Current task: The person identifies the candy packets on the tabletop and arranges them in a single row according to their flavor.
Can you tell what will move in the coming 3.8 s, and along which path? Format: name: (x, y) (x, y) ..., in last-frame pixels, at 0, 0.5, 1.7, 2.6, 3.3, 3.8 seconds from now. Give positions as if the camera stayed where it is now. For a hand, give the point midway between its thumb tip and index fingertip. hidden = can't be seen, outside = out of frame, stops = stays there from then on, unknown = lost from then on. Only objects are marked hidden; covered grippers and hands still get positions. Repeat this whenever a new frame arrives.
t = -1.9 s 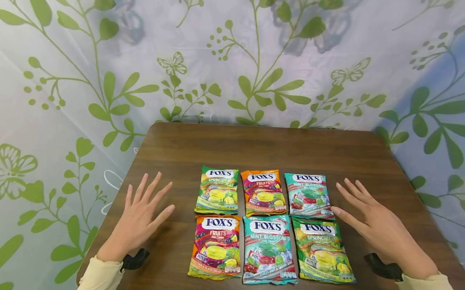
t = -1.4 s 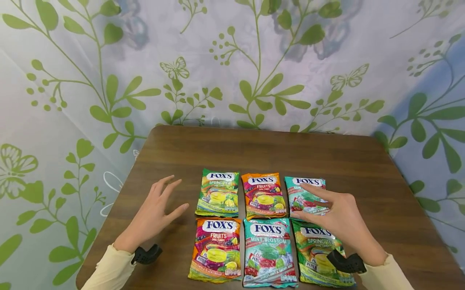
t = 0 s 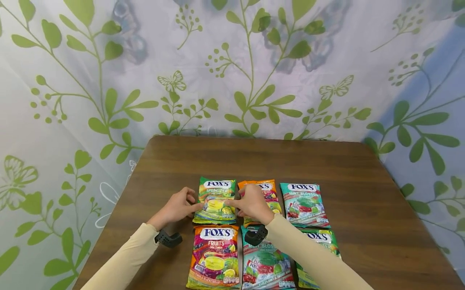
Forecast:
green Fox's candy packet: (216, 201) (216, 200) (190, 172) (171, 158) stops
left hand: (202, 201) (206, 201) (180, 170) (162, 155) (158, 155) (158, 156)
right hand: (233, 205) (229, 205) (205, 169) (185, 160) (182, 159) (181, 161)

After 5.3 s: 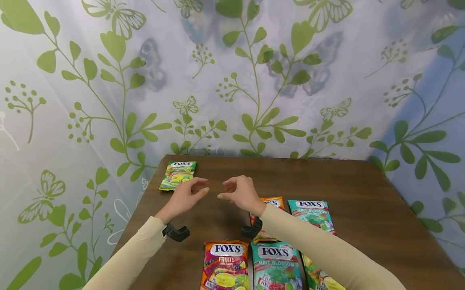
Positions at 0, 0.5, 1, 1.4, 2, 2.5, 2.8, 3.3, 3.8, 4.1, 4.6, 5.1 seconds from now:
green Fox's candy packet: (321, 276) (321, 276) (321, 276) (321, 276) (321, 276) (330, 275) (330, 275) (331, 275) (332, 275) (331, 271) (317, 246) (284, 211)
left hand: (211, 187) (245, 230) (286, 264) (306, 277) (314, 281) (315, 283) (319, 283) (321, 283) (318, 273) (313, 263) (298, 236) (269, 206)
right hand: (223, 191) (261, 223) (305, 247) (337, 255) (358, 268) (353, 272) (351, 272) (350, 272) unknown

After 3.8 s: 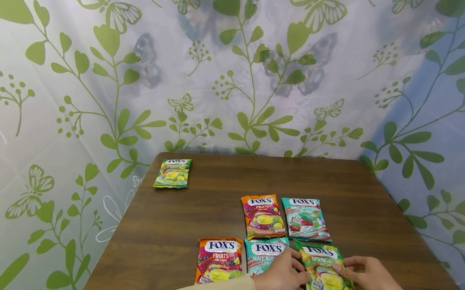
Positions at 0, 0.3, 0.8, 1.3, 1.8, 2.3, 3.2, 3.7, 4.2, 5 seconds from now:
green Fox's candy packet: (323, 270) (322, 266) (308, 241) (277, 208) (252, 188) (232, 176) (212, 173) (208, 175) stops
left hand: (310, 269) (304, 259) (291, 232) (263, 202) (239, 184) (221, 172) (202, 169) stops

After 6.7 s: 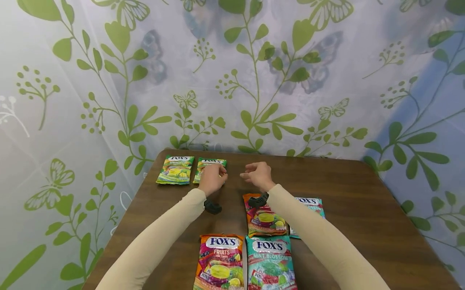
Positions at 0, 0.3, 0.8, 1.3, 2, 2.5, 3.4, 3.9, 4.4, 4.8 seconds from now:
orange Fox's Fruits candy packet: (264, 215) (264, 215) (264, 215) (266, 214) (266, 214) (266, 213) (255, 183) (248, 170) stops
left hand: (230, 175) (240, 185) (248, 202) (250, 212) (255, 214) (255, 212) (245, 182) (239, 169) stops
right hand: (246, 172) (258, 178) (279, 195) (284, 209) (281, 212) (282, 211) (271, 183) (263, 171) stops

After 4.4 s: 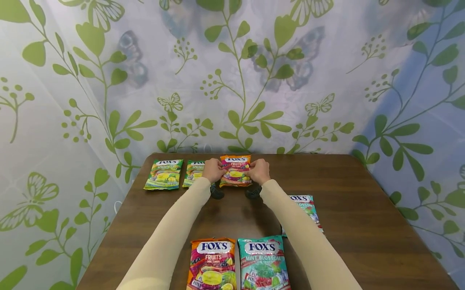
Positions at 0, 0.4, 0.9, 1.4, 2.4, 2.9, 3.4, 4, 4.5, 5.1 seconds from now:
left hand: (227, 168) (226, 170) (226, 173) (225, 174) (227, 167) (225, 192) (211, 225) (195, 246) (197, 259) (201, 262)
right hand: (251, 169) (249, 170) (248, 172) (248, 171) (248, 168) (240, 195) (237, 241) (233, 264) (230, 273) (228, 275)

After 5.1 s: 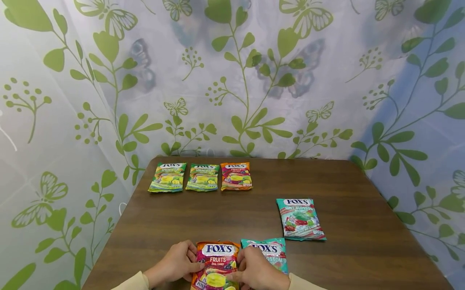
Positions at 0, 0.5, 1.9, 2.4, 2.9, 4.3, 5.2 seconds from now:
orange Fox's Fruits candy packet: (217, 271) (217, 271) (241, 247) (249, 234) (256, 214) (273, 179) (272, 175)
left hand: (205, 262) (205, 263) (228, 237) (236, 224) (245, 206) (263, 172) (264, 171)
right hand: (233, 273) (232, 273) (258, 246) (266, 233) (273, 214) (289, 180) (287, 177)

